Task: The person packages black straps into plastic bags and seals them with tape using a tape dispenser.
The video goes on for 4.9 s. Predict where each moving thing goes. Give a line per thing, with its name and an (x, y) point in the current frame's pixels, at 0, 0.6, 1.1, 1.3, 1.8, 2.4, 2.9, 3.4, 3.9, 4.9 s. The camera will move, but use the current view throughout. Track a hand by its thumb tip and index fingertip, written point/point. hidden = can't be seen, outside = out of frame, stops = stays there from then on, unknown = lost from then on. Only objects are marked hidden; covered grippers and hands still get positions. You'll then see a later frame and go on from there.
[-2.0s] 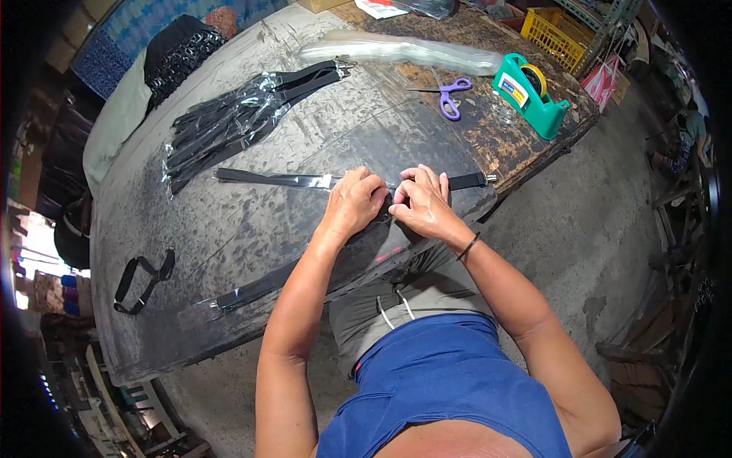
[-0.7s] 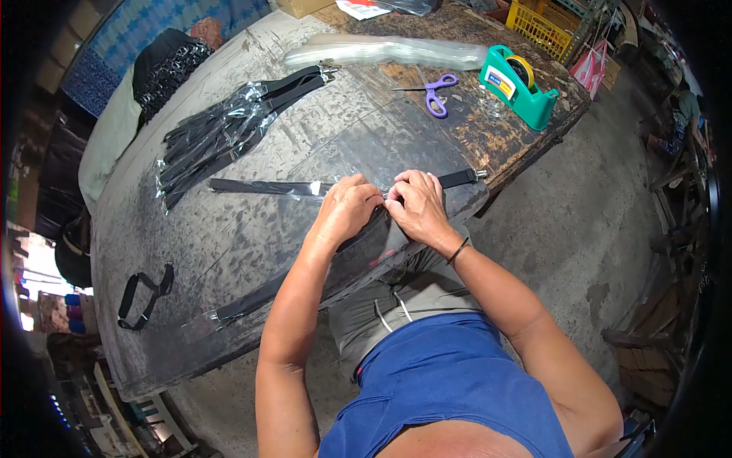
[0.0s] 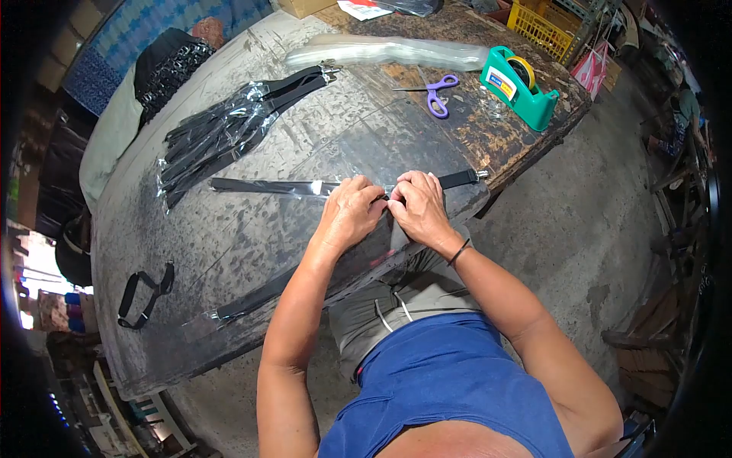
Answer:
right hand: (392, 202)/(398, 198) (407, 189)/(406, 184) (401, 198)/(401, 189) (393, 205)/(397, 193) (395, 203)/(399, 197) (400, 202)/(402, 199) (398, 198)/(400, 194) (399, 197)/(400, 193) (402, 198)/(398, 190) (417, 199)/(414, 184)

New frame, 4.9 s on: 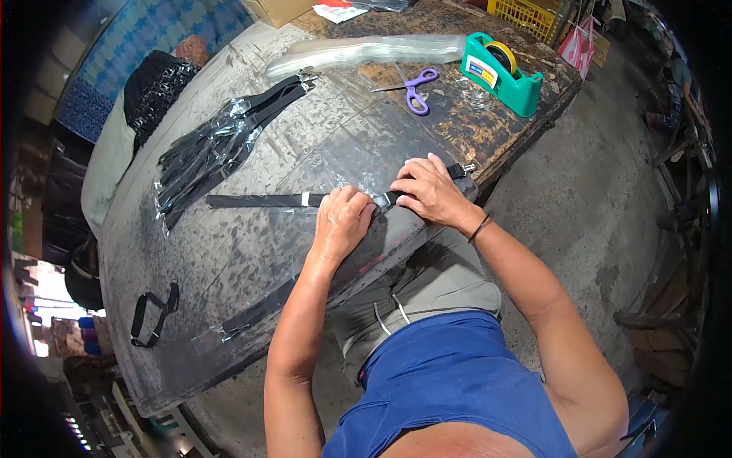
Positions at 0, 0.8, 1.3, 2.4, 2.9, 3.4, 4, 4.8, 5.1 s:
left hand: (370, 207)/(367, 203) (374, 204)/(371, 201) (373, 202)/(371, 200) (357, 221)/(350, 202) (371, 207)/(370, 202) stops
right hand: (401, 201)/(396, 186) (393, 206)/(392, 191) (393, 211)/(389, 191) (389, 204)/(386, 201) (389, 205)/(385, 198) stops

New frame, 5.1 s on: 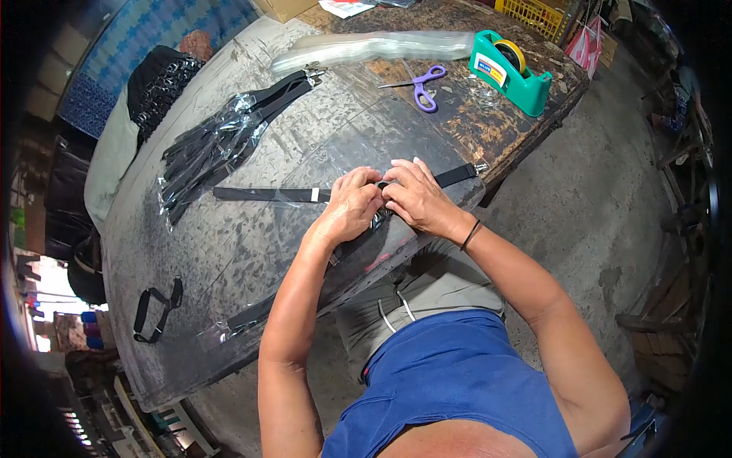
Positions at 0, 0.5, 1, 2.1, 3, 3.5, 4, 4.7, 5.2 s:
right hand: (390, 204)/(389, 196) (397, 200)/(392, 192) (404, 198)/(395, 189) (399, 200)/(397, 193) (394, 197)/(394, 193) (396, 203)/(395, 196) stops

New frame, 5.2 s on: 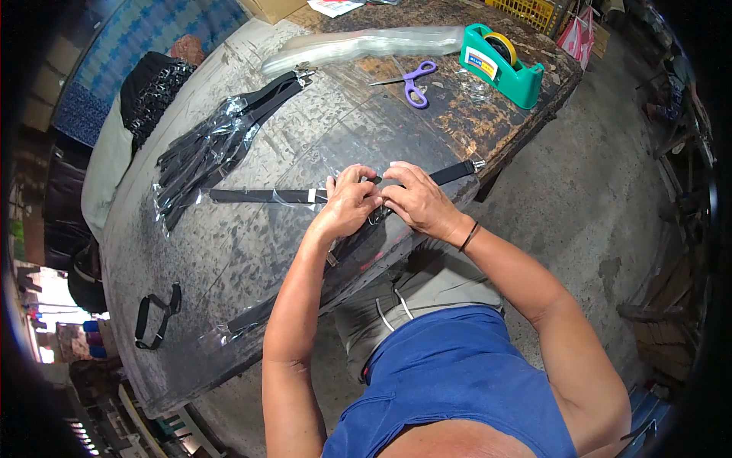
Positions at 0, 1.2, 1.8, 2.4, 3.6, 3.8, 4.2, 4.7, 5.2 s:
black Y-shaped strap in clear plastic sleeves: (376, 196) (385, 200) (381, 200) (376, 202) (391, 198) (392, 198) (389, 199) (388, 199) (379, 202)
left hand: (381, 202)/(375, 203) (391, 237)/(387, 202) (412, 243)/(386, 203) (393, 246)/(374, 213) (383, 204)/(385, 195) (382, 206)/(384, 196) (381, 209)/(379, 190) (382, 205)/(381, 201) (379, 217)/(371, 192)
right hand: (388, 203)/(388, 194) (418, 198)/(411, 181) (413, 208)/(401, 190) (413, 218)/(398, 199) (412, 205)/(401, 184) (412, 205)/(402, 185) (413, 204)/(402, 186) (410, 204)/(401, 185) (396, 199)/(398, 196)

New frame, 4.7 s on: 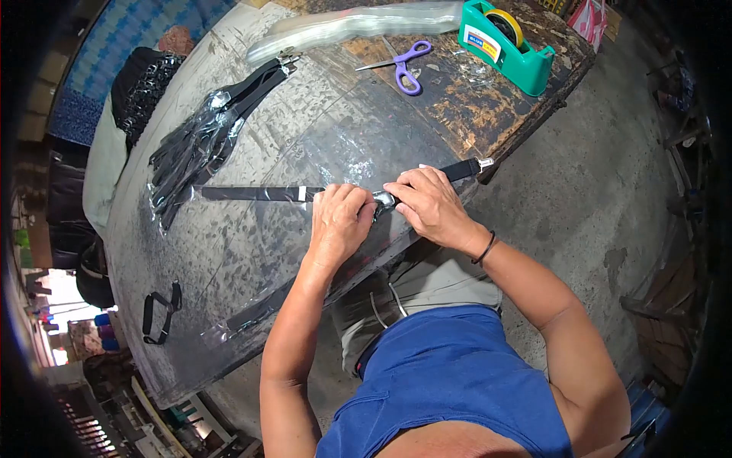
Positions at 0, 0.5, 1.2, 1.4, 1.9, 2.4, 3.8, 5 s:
right hand: (399, 206)/(388, 186) (383, 202)/(385, 198) (387, 204)/(386, 197) (401, 203)/(395, 186) (396, 203)/(391, 188) (396, 204)/(390, 187) (387, 199)/(390, 196) (385, 199)/(386, 194)

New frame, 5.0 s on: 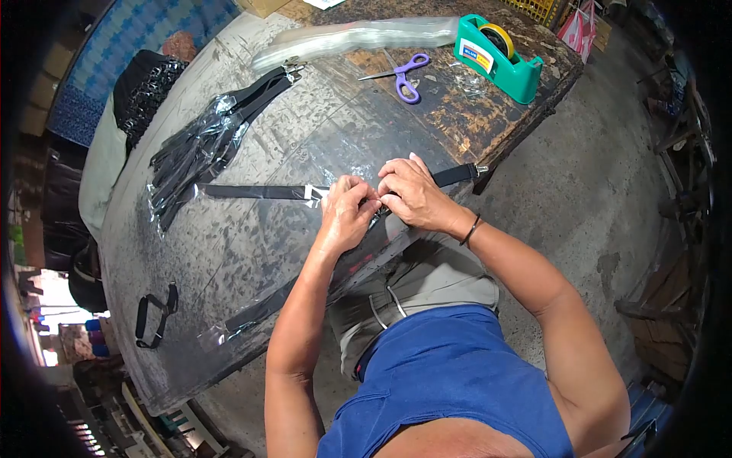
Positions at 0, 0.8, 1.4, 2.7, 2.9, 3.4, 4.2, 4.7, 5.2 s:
left hand: (376, 206)/(371, 199) (378, 206)/(378, 198) (377, 201)/(374, 199) (376, 215)/(377, 201) (377, 209)/(378, 199) (377, 207)/(379, 198) (378, 223)/(376, 204) (388, 236)/(378, 206) (397, 239)/(380, 205)
right hand: (387, 199)/(387, 194) (385, 197)/(388, 195) (390, 203)/(386, 195) (384, 199)/(387, 196) (385, 199)/(387, 196) (397, 201)/(393, 195) (386, 199)/(388, 192) (389, 195)/(391, 192) (415, 220)/(395, 203)

